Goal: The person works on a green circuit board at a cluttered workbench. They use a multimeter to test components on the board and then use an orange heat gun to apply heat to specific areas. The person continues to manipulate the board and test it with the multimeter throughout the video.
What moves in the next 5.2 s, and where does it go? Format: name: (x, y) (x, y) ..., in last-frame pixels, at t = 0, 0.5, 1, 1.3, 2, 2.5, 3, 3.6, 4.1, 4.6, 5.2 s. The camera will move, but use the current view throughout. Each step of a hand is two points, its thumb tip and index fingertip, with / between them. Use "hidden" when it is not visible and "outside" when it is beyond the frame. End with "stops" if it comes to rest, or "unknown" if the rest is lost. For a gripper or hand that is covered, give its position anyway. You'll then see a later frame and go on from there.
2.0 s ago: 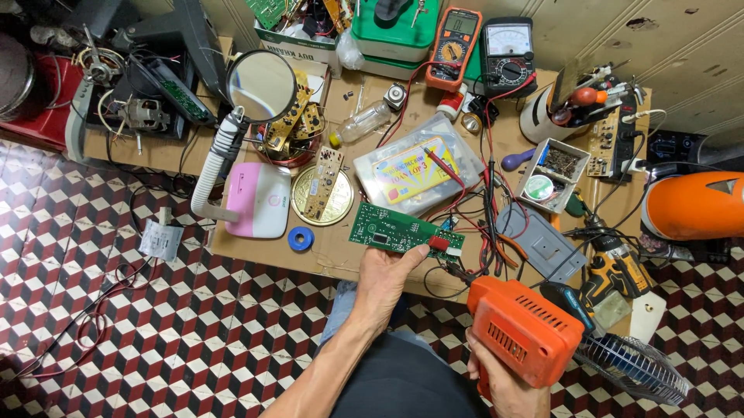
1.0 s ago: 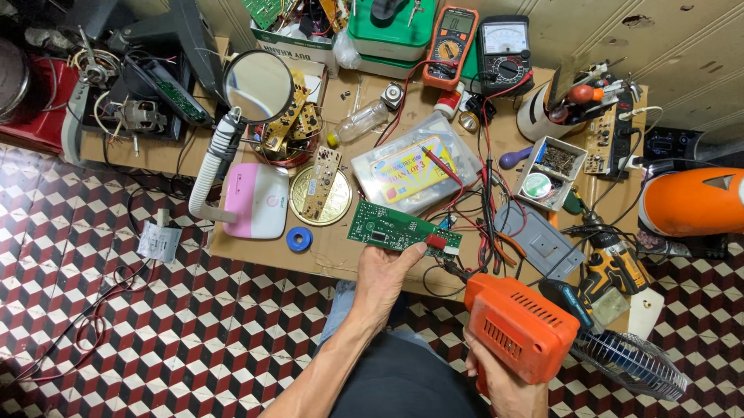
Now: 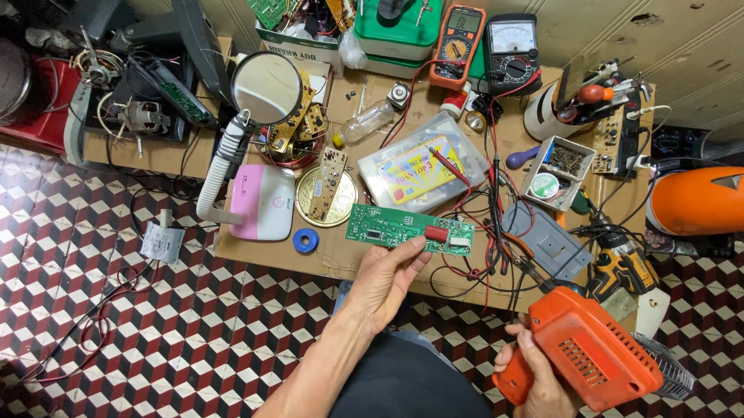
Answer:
green circuit board with red capacitor: (409, 230) (408, 231) (361, 221) (345, 215) (398, 153) (386, 157) (393, 162) (402, 173) (407, 174) (407, 172) (410, 177)
orange soldering gun: (587, 346) (579, 342) (541, 262) (555, 187) (555, 165) stops
left hand: (416, 241)/(418, 234) (411, 240)/(414, 235) (370, 228)/(366, 215) (353, 226)/(347, 206) (422, 168)/(422, 152) (412, 160)/(417, 150) (418, 165)/(410, 142) (433, 173)/(419, 142) (435, 177)/(420, 147) (432, 178)/(434, 169) (438, 179)/(442, 169)
right hand: (524, 335)/(526, 322) (522, 331)/(533, 313) (537, 270)/(571, 274) (546, 211)/(580, 206) (495, 202)/(516, 178) (440, 188)/(454, 160) (444, 192)/(456, 166) (454, 188)/(467, 168) (456, 187)/(466, 167) (456, 185)/(470, 169) (459, 187)/(469, 176)

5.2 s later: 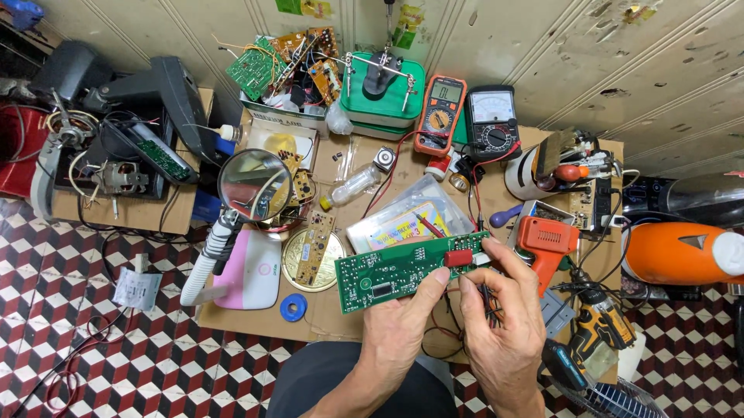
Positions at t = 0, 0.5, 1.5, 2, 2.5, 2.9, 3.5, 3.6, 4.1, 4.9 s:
left hand: (440, 276)/(443, 260) (441, 277)/(436, 252) (439, 277)/(422, 244) (441, 279)/(423, 245) (441, 277)/(422, 243) (443, 276)/(420, 240) (440, 264)/(424, 233) (441, 265)/(423, 234) (449, 267)/(436, 243) (442, 261)/(433, 246)
right hand: (462, 284)/(472, 274) (464, 288)/(471, 278) (456, 279)/(468, 274) (456, 282)/(463, 279) (468, 280)/(475, 277) (470, 282)/(476, 279) (480, 283)/(485, 264) (473, 285)/(478, 267) (478, 277)/(478, 270) (474, 277)/(474, 273)

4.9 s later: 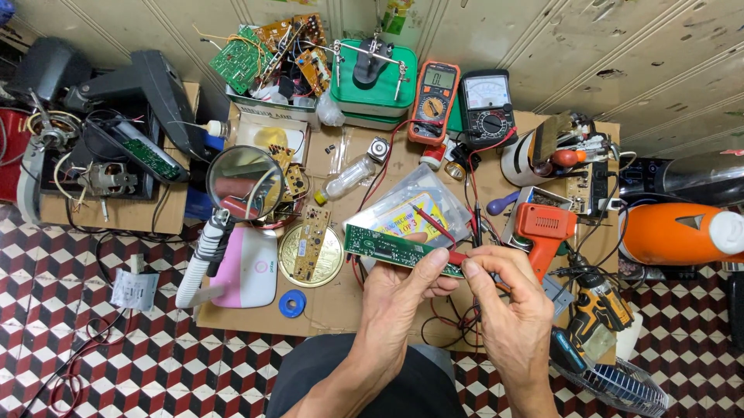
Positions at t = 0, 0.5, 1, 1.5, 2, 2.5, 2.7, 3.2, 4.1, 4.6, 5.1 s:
green circuit board with red capacitor: (412, 253) (417, 256) (427, 260) (422, 255) (406, 260) (402, 252) (403, 251) (404, 262) (407, 254) (409, 257) (412, 258)
left hand: (436, 254)/(428, 237) (434, 259)/(432, 238) (431, 259)/(436, 257) (431, 259)/(441, 248) (432, 266)/(435, 256) (422, 259)/(427, 250) (421, 259)/(426, 255) (426, 267)/(431, 258) (413, 261)/(422, 249) (419, 264)/(431, 254) (420, 265)/(433, 254)
right hand: (470, 268)/(470, 264) (479, 263)/(474, 255) (504, 264)/(491, 244) (504, 267)/(489, 246) (471, 286)/(476, 273) (446, 271)/(459, 260) (444, 270)/(458, 255) (447, 270)/(465, 256) (468, 269)/(462, 256) (473, 271)/(466, 264) (477, 270)/(469, 267)

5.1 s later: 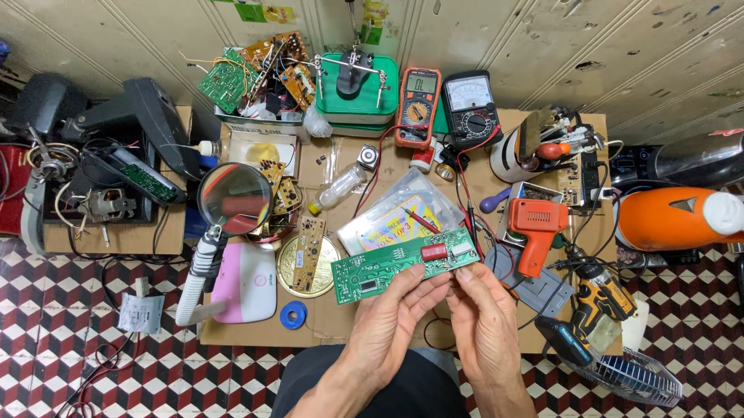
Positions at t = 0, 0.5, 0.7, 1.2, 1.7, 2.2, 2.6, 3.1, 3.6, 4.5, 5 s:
green circuit board with red capacitor: (405, 265) (411, 256) (420, 245) (438, 244) (440, 260) (447, 265) (446, 267) (448, 271) (447, 272) (432, 293) (422, 294)
left hand: (411, 271)/(425, 259) (420, 266)/(430, 258) (414, 257)/(430, 258) (474, 287)/(469, 264) (467, 280)/(465, 267) (469, 288)/(467, 273) (463, 293)/(455, 289) (465, 286)/(453, 282) (457, 284)/(447, 283) (454, 306)/(437, 271) (450, 309)/(431, 264)
right hand: (469, 273)/(462, 270) (491, 264)/(471, 243) (493, 265)/(477, 240) (508, 263)/(492, 230) (504, 248)/(480, 228) (497, 251)/(475, 233) (495, 253)/(475, 236) (493, 255)/(472, 238) (487, 255)/(468, 241) (472, 240)/(459, 249) (472, 249)/(445, 234)

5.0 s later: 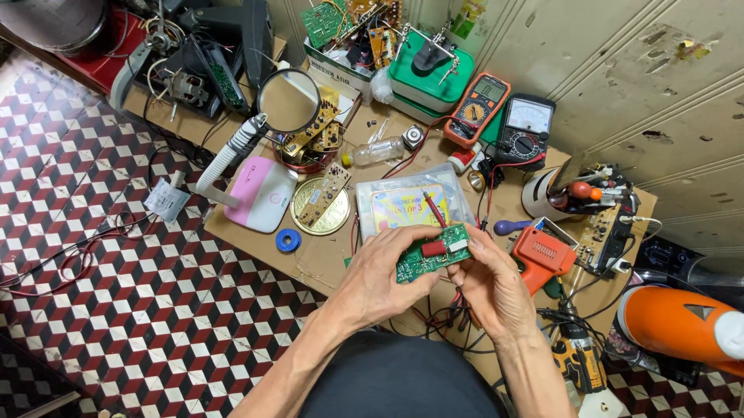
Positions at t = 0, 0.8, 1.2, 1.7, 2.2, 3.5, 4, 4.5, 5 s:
green circuit board with red capacitor: (414, 260) (414, 259) (415, 259) (415, 259) (420, 261) (418, 245) (420, 242) (434, 242) (431, 244)
left hand: (433, 277)/(435, 232) (441, 271)/(439, 242) (441, 266)/(441, 241) (440, 263)/(437, 241) (432, 281)/(434, 244) (439, 261)/(434, 242) (435, 256)/(432, 240) (430, 263)/(428, 247) (429, 256)/(425, 245)
right hand: (476, 244)/(457, 225) (480, 249)/(460, 234) (480, 250)/(462, 232) (478, 250)/(459, 232) (485, 239)/(470, 239) (479, 245)/(472, 241) (475, 246)/(475, 239) (459, 251)/(466, 237) (456, 252)/(463, 240)

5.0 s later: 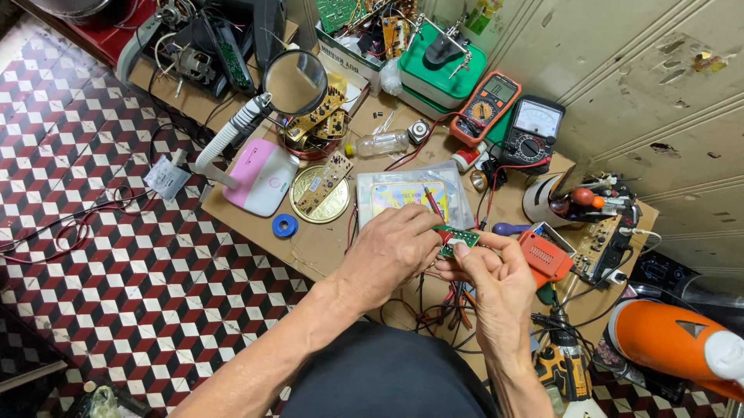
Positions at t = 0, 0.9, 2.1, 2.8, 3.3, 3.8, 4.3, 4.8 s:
green circuit board with red capacitor: (439, 238) (442, 240) (422, 245) (418, 272) (438, 261) (437, 266) stops
left hand: (437, 250)/(433, 239) (440, 255)/(436, 245) (437, 268)/(438, 241) (435, 257)/(444, 253) (429, 245)/(427, 232) (427, 247)/(426, 224) (428, 247)/(427, 227) (431, 252)/(429, 230)
right hand: (463, 248)/(471, 237) (471, 251)/(474, 238) (487, 246)/(477, 242) (483, 243)/(464, 226) (465, 244)/(454, 234) (454, 246)/(448, 242) stops

